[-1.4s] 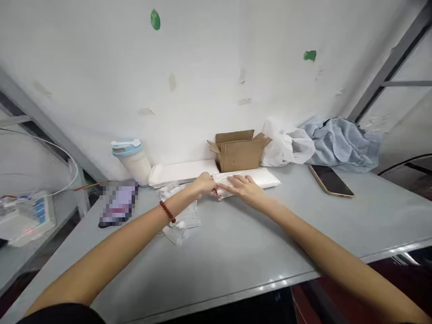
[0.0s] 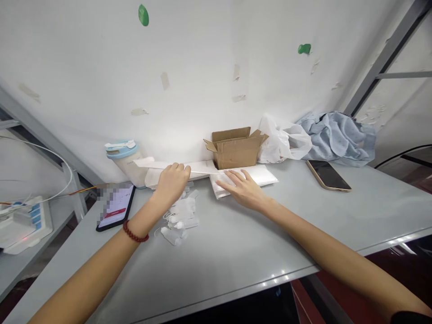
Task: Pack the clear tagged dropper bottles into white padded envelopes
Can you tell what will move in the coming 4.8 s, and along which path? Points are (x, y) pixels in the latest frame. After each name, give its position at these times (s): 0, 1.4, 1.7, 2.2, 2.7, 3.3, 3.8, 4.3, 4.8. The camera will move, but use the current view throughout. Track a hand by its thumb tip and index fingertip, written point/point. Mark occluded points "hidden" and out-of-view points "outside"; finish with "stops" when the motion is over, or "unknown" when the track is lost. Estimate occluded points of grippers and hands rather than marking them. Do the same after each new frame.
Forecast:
white padded envelope: (177, 167) (237, 207) (234, 206) (242, 195) (241, 196) (239, 202) (236, 202) (236, 202) (242, 197)
clear tagged dropper bottle: hidden hidden hidden hidden hidden (168, 190) (193, 196) hidden hidden
left hand: (180, 175)/(185, 176) (206, 209)/(209, 206) (206, 207)/(203, 217) (174, 199)/(175, 202) (185, 215)/(192, 208) (162, 186)/(158, 177) (187, 197)/(188, 196) (183, 199)/(203, 198) (196, 223)/(206, 213)
right hand: (232, 186)/(217, 181) (218, 228)/(197, 208) (218, 223)/(199, 204) (228, 199)/(219, 185) (228, 202)/(217, 188) (225, 209)/(214, 184) (223, 209)/(215, 184) (223, 209)/(214, 186) (227, 201)/(220, 179)

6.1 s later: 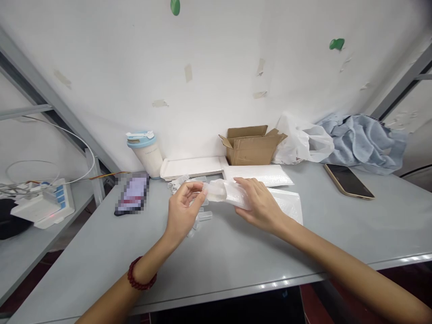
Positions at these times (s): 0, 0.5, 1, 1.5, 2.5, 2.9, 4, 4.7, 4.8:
white padded envelope: (255, 199) (255, 200) (259, 197) (259, 198) (259, 197) (259, 197) (255, 194) (281, 213) (266, 212)
clear tagged dropper bottle: hidden hidden hidden hidden (202, 190) (204, 184) (204, 184) (193, 177) (193, 177)
left hand: (207, 191)/(204, 188) (213, 197)/(225, 197) (200, 195)/(201, 189) (205, 204)/(204, 193) (204, 194)/(208, 186) (200, 186)/(192, 183) (190, 181)/(184, 180) (180, 175)/(176, 179) (180, 175)/(176, 179)
right hand: (239, 204)/(233, 181) (240, 205)/(231, 184) (243, 197)/(238, 177) (242, 199)/(235, 179) (242, 198)/(236, 178) (242, 199)/(235, 178) (242, 203)/(238, 177) (270, 223)/(277, 180) (257, 215)/(262, 181)

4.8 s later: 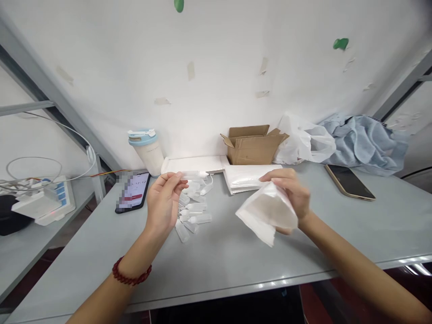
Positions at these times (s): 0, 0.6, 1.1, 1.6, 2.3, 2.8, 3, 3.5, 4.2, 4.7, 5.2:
white padded envelope: (269, 211) (253, 198) (254, 203) (255, 203) (255, 203) (262, 202) (264, 204) (262, 185) (260, 170) stops
clear tagged dropper bottle: (195, 176) (216, 191) hidden hidden hidden hidden hidden hidden hidden hidden hidden
left hand: (182, 174)/(178, 177) (208, 194)/(207, 195) (217, 206)/(226, 200) (219, 206)/(225, 213) (223, 210)/(227, 208) (224, 209)/(231, 197) (222, 210)/(235, 204) (226, 189)/(225, 194) (214, 169)/(212, 168) (203, 167)/(204, 168) (189, 157)/(196, 155)
right hand: (260, 214)/(265, 179) (242, 209)/(231, 187) (239, 213)/(229, 193) (241, 212)/(230, 194) (238, 209)/(229, 187) (242, 203)/(234, 204) (240, 207)/(240, 215) (234, 209)/(233, 196) (260, 179)/(255, 177) (254, 182)/(250, 181) (250, 181)/(249, 181)

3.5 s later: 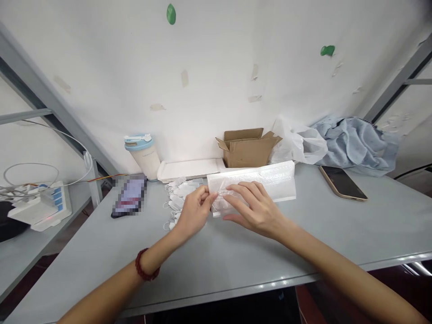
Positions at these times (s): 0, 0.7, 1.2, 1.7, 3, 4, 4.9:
white padded envelope: (252, 187) (251, 171) stops
white padded envelope: (190, 168) (190, 168) (189, 167) (187, 159) (214, 177) (245, 201) (247, 199)
left hand: (219, 192)/(218, 196) (209, 172)/(207, 170) (198, 170)/(200, 171) (185, 160)/(192, 158) (182, 179)/(183, 172) (190, 184)/(188, 193) (164, 176)/(165, 178)
right hand: (226, 211)/(226, 198) (255, 181)/(250, 179) (248, 184)/(245, 183) (244, 183)/(243, 183) (252, 186)/(238, 180) (237, 206)/(225, 197) (238, 204)/(228, 193)

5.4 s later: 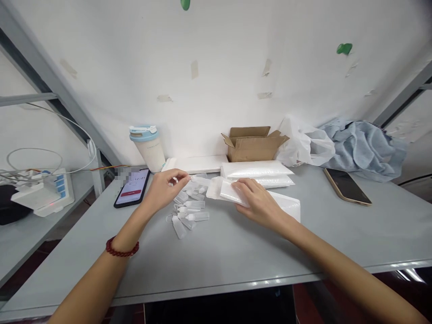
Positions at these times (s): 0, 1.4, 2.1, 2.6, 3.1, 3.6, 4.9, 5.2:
white padded envelope: (254, 197) (253, 197) (251, 196) (254, 195) (254, 195) (252, 207) (244, 212) (245, 208)
clear tagged dropper bottle: hidden hidden hidden (197, 183) (200, 180) (211, 194) hidden hidden
left hand: (190, 178)/(190, 182) (187, 195)/(182, 202) (202, 187)/(204, 187) (196, 192)/(196, 197) (187, 174)/(186, 180) (212, 197)/(212, 191) (216, 210)/(212, 212) (217, 205)/(215, 201)
right hand: (241, 203)/(233, 190) (241, 201)/(232, 188) (239, 203)/(230, 188) (241, 198)/(234, 185) (241, 198)/(234, 185) (236, 208)/(226, 199) (233, 221)/(217, 201) (238, 214)/(222, 195)

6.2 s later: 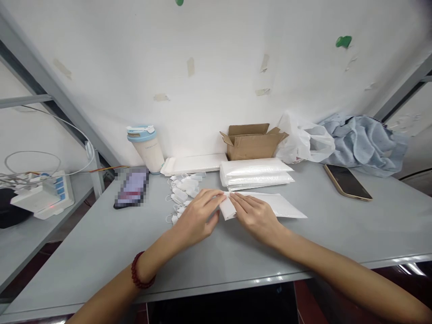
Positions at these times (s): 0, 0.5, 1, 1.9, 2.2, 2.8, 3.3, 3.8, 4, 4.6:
white padded envelope: (261, 204) (258, 192) (255, 159) stops
white padded envelope: (192, 164) (192, 164) (192, 164) (193, 162) (193, 161) (197, 163) (230, 206) (231, 200) (247, 208) (253, 203)
left hand: (217, 209)/(230, 199) (225, 207)/(217, 221) (234, 163)/(226, 169) (201, 167)/(203, 164) (192, 163)/(199, 157) (186, 171)/(197, 159) (227, 218)/(234, 210) (200, 186)/(201, 179) (215, 200)/(216, 197) (182, 176)/(183, 174)
right hand: (240, 204)/(228, 200) (238, 198)/(240, 205) (249, 178)/(250, 171) (259, 176)/(252, 179) (253, 176)/(250, 181) (250, 186)/(253, 167) (233, 227)/(226, 188) (238, 221)/(226, 188) (232, 225)/(221, 192) (235, 211)/(225, 196)

